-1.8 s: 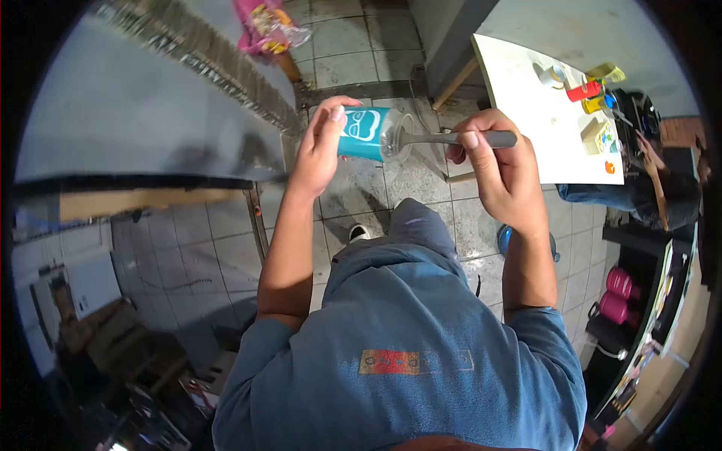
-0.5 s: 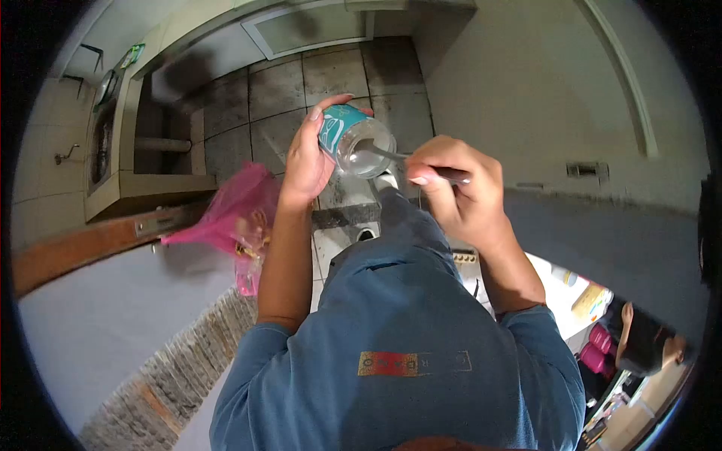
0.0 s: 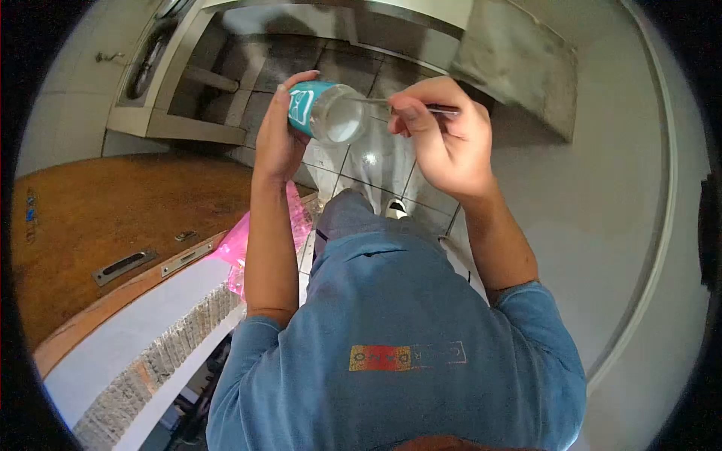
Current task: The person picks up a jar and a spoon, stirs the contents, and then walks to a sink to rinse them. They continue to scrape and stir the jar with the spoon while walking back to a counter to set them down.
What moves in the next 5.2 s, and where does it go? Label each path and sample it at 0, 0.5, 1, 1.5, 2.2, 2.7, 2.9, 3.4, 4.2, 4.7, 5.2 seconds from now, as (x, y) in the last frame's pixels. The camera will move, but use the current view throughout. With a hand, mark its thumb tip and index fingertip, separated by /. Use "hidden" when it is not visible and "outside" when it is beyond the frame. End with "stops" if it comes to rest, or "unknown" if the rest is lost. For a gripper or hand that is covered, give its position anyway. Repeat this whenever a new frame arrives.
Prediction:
clear jar with teal label: (327, 112) (236, 10) (197, 22) (155, 42) (126, 86) (125, 86) (124, 89) (128, 88) (141, 68) stops
metal spoon: (390, 104) outside outside (151, 14) (125, 70) (127, 74) (125, 78) (131, 76) (145, 55) stops
left hand: (280, 85)/(311, 74) (210, 20)/(220, 11) (204, 31)/(191, 19) (162, 44)/(149, 45) (133, 83)/(120, 92) (132, 83)/(118, 90) (130, 85)/(118, 93) (133, 86)/(122, 93) (144, 68)/(137, 69) stops
right hand: (391, 105)/(393, 103) outside outside (150, 9)/(151, 12) (120, 43)/(123, 45) (100, 52)/(104, 48) (101, 54)/(105, 48) (108, 45)/(111, 41) stops

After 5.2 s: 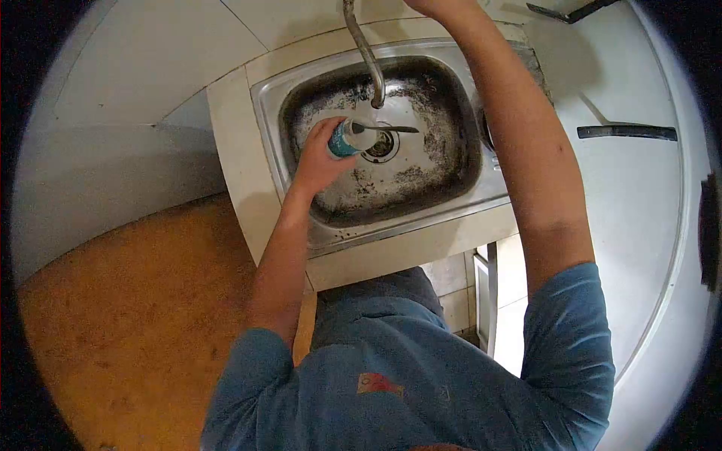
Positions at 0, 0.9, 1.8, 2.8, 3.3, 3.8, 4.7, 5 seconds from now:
clear jar with teal label: (351, 138) (348, 164) (315, 208) (313, 215) (302, 238) (308, 257) (334, 261) (341, 263)
metal spoon: (384, 129) (378, 158) (350, 198) (353, 240) (356, 330) (357, 352) (374, 345) (373, 354)
left hand: (354, 157)/(344, 118) (350, 186)/(333, 143) (324, 225)/(292, 185) (319, 236)/(287, 187) (326, 260)/(281, 206) (321, 280)/(279, 234) (328, 275)/(311, 235) (337, 277)/(320, 237)
right hand: outside outside outside (376, 252)/(355, 234) (382, 351)/(366, 354) (388, 369)/(368, 381) (392, 363)/(377, 366) (394, 366)/(379, 365)

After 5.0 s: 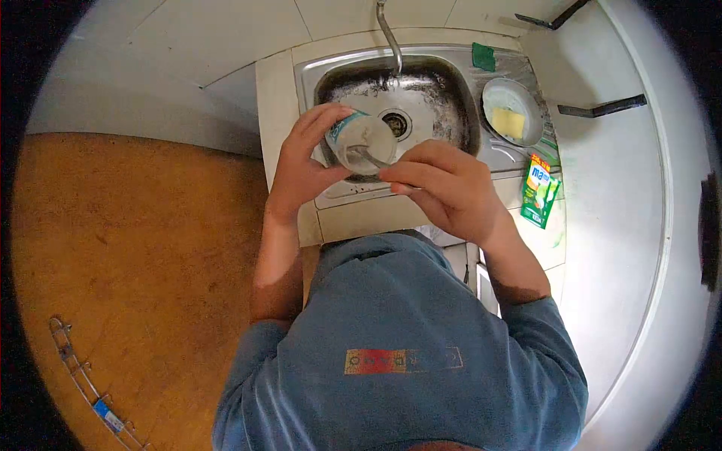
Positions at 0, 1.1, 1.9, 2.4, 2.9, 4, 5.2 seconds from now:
clear jar with teal label: (361, 142) (367, 145) (375, 143) (377, 142) (377, 140) (302, 135) (293, 162)
metal spoon: (381, 166) (406, 156) (408, 153) (407, 154) (409, 153) (336, 128) (316, 167)
left hand: (355, 163)/(351, 110) (358, 169)/(360, 115) (363, 165)/(367, 114) (364, 164)/(367, 112) (364, 165)/(368, 112) (309, 158)/(284, 112) (305, 185)/(270, 146)
right hand: (397, 192)/(386, 173) (419, 184)/(413, 168) (414, 180)/(408, 163) (417, 175)/(414, 157) (419, 172)/(415, 157) outside (341, 170)/(310, 151)

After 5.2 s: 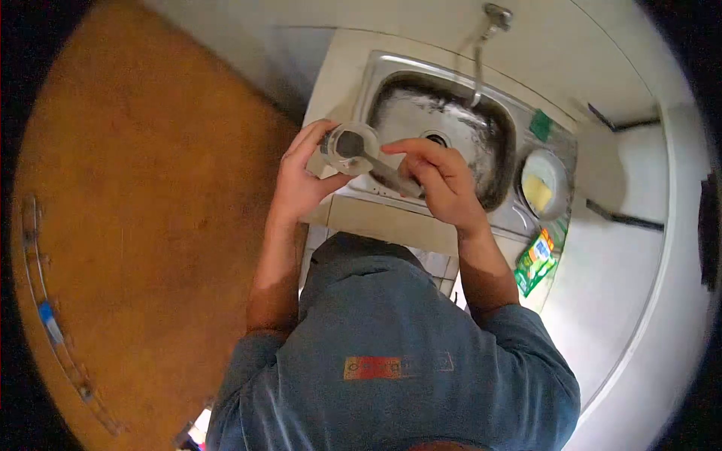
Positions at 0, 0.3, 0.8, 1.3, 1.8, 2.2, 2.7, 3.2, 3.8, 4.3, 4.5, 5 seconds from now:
clear jar with teal label: (350, 148) (282, 197) (225, 317) (220, 363) (224, 370) (240, 390) (250, 430) (238, 429) (212, 437) (207, 438) (200, 434) (167, 412)
metal spoon: (380, 167) (300, 208) (226, 351) (220, 389) (218, 393) (230, 409) (244, 446) (233, 444) (204, 449) outside (196, 450) (161, 423)
left hand: (350, 174)/(335, 123) (293, 219)/(260, 179) (239, 327)/(204, 314) (234, 369)/(203, 361) (239, 375)/(208, 373) (254, 393)/(226, 395) (262, 429)/(240, 435) (248, 430)/(228, 433) (220, 437)/(204, 439) (215, 439)/(199, 438) (208, 435)/(191, 433) (175, 415)/(158, 409)
right hand: (401, 180)/(382, 151) (312, 231)/(297, 215) (257, 361)/(228, 361) (242, 392)/(224, 397) (237, 392)/(224, 400) (243, 406)/(237, 414) (250, 445)/(249, 447) (236, 445)/(232, 444) (208, 450)/(205, 449) outside outside/(197, 450) (163, 425)/(162, 422)

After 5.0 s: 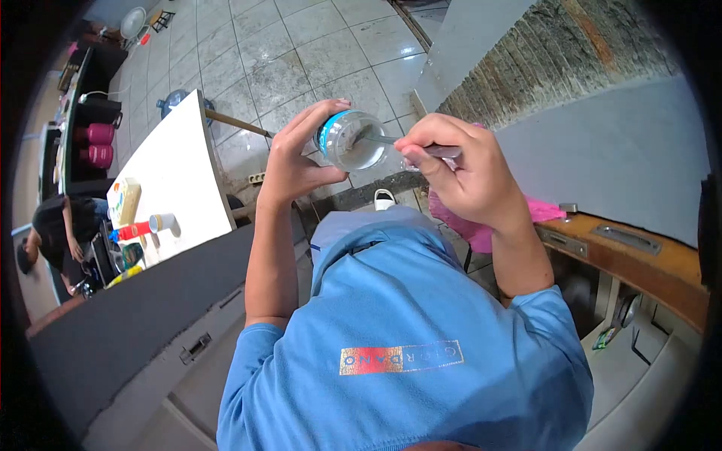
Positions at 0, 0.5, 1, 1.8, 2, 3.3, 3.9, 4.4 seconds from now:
clear jar with teal label: (353, 140) (298, 42) outside outside outside outside (123, 15) (113, 24)
metal spoon: (400, 143) (306, 20) outside outside outside outside (119, 7) (110, 18)
left hand: (341, 166)/(346, 106) (292, 63)/(295, 20) (245, 7)/outside outside outside outside (126, 16)/(120, 16) (115, 25)/(111, 24)
right hand: (400, 157)/(406, 149) (302, 25)/(311, 21) outside outside outside outside (122, 7)/(119, 7) (112, 19)/(109, 18)

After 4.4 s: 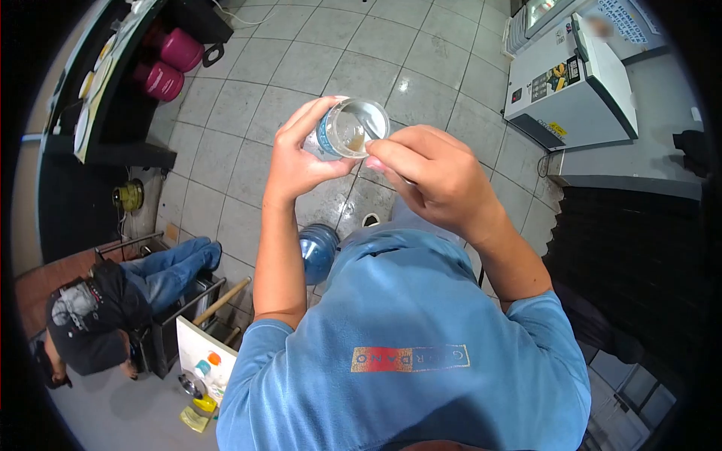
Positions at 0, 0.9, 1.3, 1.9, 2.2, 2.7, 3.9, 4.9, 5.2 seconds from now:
clear jar with teal label: (350, 129) outside outside outside outside outside outside stops
metal spoon: (373, 136) outside outside outside outside outside hidden hidden hidden
left hand: (352, 155)/(342, 100) outside outside outside outside outside unknown
right hand: (379, 171)/(376, 157) outside outside outside outside outside unknown

